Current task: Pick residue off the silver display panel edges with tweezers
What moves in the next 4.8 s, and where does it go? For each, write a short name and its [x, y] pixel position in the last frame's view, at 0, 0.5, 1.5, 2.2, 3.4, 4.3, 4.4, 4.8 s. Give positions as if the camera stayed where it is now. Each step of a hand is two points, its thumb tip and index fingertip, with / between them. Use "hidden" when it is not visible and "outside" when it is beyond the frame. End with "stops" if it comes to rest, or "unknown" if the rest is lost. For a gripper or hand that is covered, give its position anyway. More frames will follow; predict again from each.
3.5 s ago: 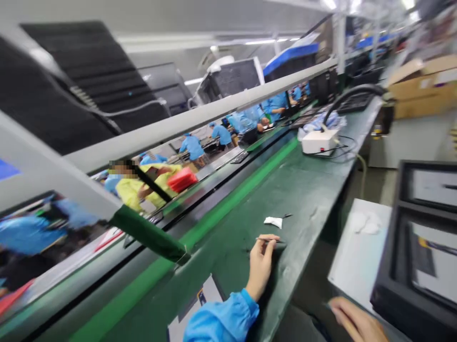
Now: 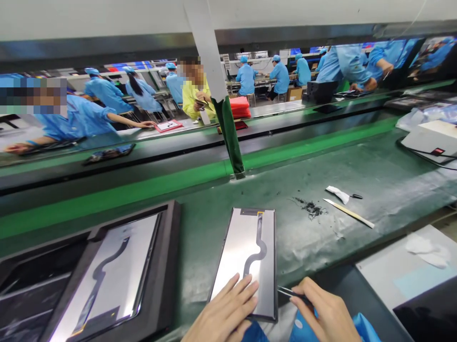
metal tweezers: [292, 293] [291, 292] [296, 271] [302, 243] [300, 181] [301, 151] [291, 173] [293, 212]
left hand: [244, 315]/[261, 300] [246, 316]/[260, 301] [268, 322]/[266, 290] [268, 318]/[270, 288] [267, 326]/[267, 291] [268, 324]/[266, 290] [267, 303]/[268, 283] [273, 241]/[272, 252]
right hand: [295, 296]/[294, 300] [292, 292]/[292, 300] [297, 270]/[296, 281] [301, 241]/[302, 252] [300, 178]/[301, 189] [299, 153]/[300, 162] [292, 171]/[293, 181] [291, 210]/[291, 222]

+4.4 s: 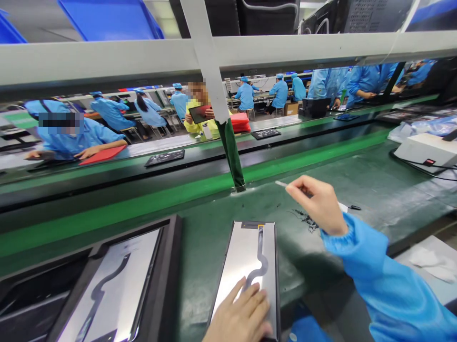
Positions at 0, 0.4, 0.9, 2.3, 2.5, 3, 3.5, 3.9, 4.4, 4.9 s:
silver display panel with flex cable: [247, 278] [252, 281] [251, 276] [251, 280] [250, 279] [242, 294] [241, 297] [244, 290] [245, 284] [246, 283]
metal tweezers: [289, 187] [293, 225] [289, 269] [291, 271] [293, 272] [283, 322] [294, 303] [308, 283] [322, 267] [331, 256]
left hand: [270, 323]/[270, 301] [275, 255]/[274, 266] [269, 253]/[271, 260] [271, 254]/[276, 252] [273, 281]/[270, 249] [244, 338]/[269, 282] [237, 339]/[270, 282] [228, 339]/[267, 282] [226, 338]/[265, 284] [226, 337]/[264, 285]
right hand: [289, 185]/[291, 194] [291, 223]/[292, 235] [288, 268]/[288, 278] [289, 269]/[291, 275] [293, 269]/[294, 280] [284, 318]/[288, 337] [294, 300]/[299, 320] [308, 282]/[311, 299] [321, 267]/[324, 279] [330, 257]/[331, 266]

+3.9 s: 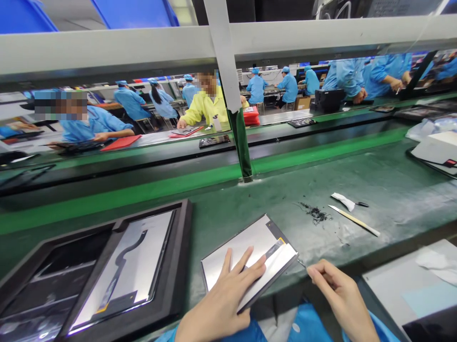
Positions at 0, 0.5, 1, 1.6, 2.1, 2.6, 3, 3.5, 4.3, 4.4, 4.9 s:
silver display panel with flex cable: [248, 266] [250, 262] [250, 261] [252, 260] [254, 259] [266, 259] [266, 259] [266, 259] [247, 265] stops
metal tweezers: [308, 270] [323, 256] [333, 246] [363, 231] [338, 236] [332, 239] [351, 251] [323, 284] [285, 302] [285, 303] [284, 306]
left hand: [232, 310]/[269, 265] [229, 309]/[267, 267] [230, 308]/[266, 268] [229, 308]/[266, 267] [248, 296]/[272, 264] [317, 228]/[311, 230] [309, 202]/[308, 207] [305, 213]/[309, 208] [248, 294]/[271, 273] [246, 295]/[270, 273] [243, 301]/[264, 274]
right hand: [309, 268]/[311, 284] [322, 256]/[324, 267] [332, 247]/[333, 256] [357, 232]/[356, 237] [335, 234]/[334, 240] [327, 235]/[324, 241] [347, 247]/[344, 253] [323, 289]/[317, 287] [291, 310]/[286, 313] [291, 311]/[286, 314] [290, 314]/[284, 317]

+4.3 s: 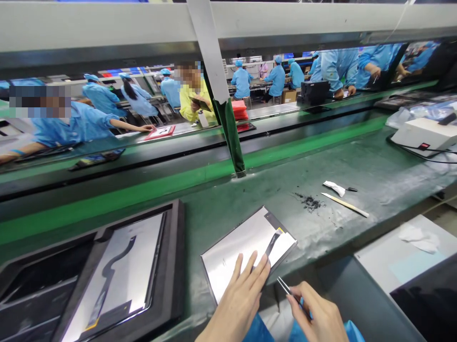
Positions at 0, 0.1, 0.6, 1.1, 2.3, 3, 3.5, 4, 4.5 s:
right hand: [294, 295]/[289, 299] [293, 296]/[289, 299] [292, 299]/[287, 302] [292, 297]/[287, 305] [289, 298]/[285, 304] [285, 287]/[291, 306] [289, 296]/[287, 304] [292, 295]/[289, 309] [290, 292]/[290, 306]

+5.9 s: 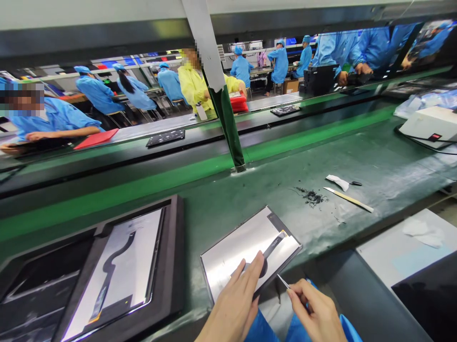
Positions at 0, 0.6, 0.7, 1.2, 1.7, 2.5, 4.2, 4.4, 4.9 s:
metal tweezers: [287, 286] [286, 289] [286, 288] [287, 286] [290, 284] [310, 265] [371, 202] [378, 198] [350, 227]
left hand: [244, 291]/[262, 258] [245, 291]/[262, 258] [245, 291]/[262, 257] [246, 290]/[263, 257] [245, 291]/[261, 258] [241, 292]/[260, 258] [240, 285]/[266, 255] [241, 286]/[266, 256] [271, 266]/[278, 253]
right hand: [290, 292]/[287, 302] [290, 295]/[286, 299] [291, 294]/[285, 297] [290, 289]/[288, 303] [292, 289]/[291, 300] [311, 270]/[310, 280] [371, 200]/[368, 207] [377, 194]/[374, 201] [353, 228]/[350, 237]

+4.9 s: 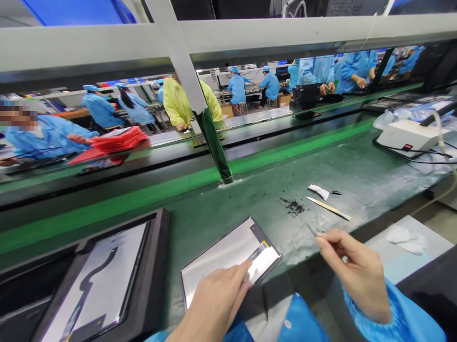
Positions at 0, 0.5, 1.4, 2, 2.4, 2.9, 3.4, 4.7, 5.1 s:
metal tweezers: [317, 237] [281, 278] [281, 277] [279, 278] [283, 277] [301, 267] [308, 250] [320, 265] [291, 283]
left hand: [247, 279]/[256, 266] [271, 262]/[271, 270] [264, 262]/[266, 271] [265, 263]/[267, 272] [262, 282]/[266, 260] [263, 282]/[267, 257] [263, 288]/[265, 259] [286, 212]/[296, 210] [257, 249]/[264, 233]
right hand: [319, 238]/[318, 247] [282, 275]/[284, 291] [283, 275]/[283, 290] [280, 278]/[277, 293] [284, 275]/[279, 291] [302, 259]/[296, 276] [308, 251]/[304, 261] [319, 272]/[316, 274] [293, 289]/[288, 288]

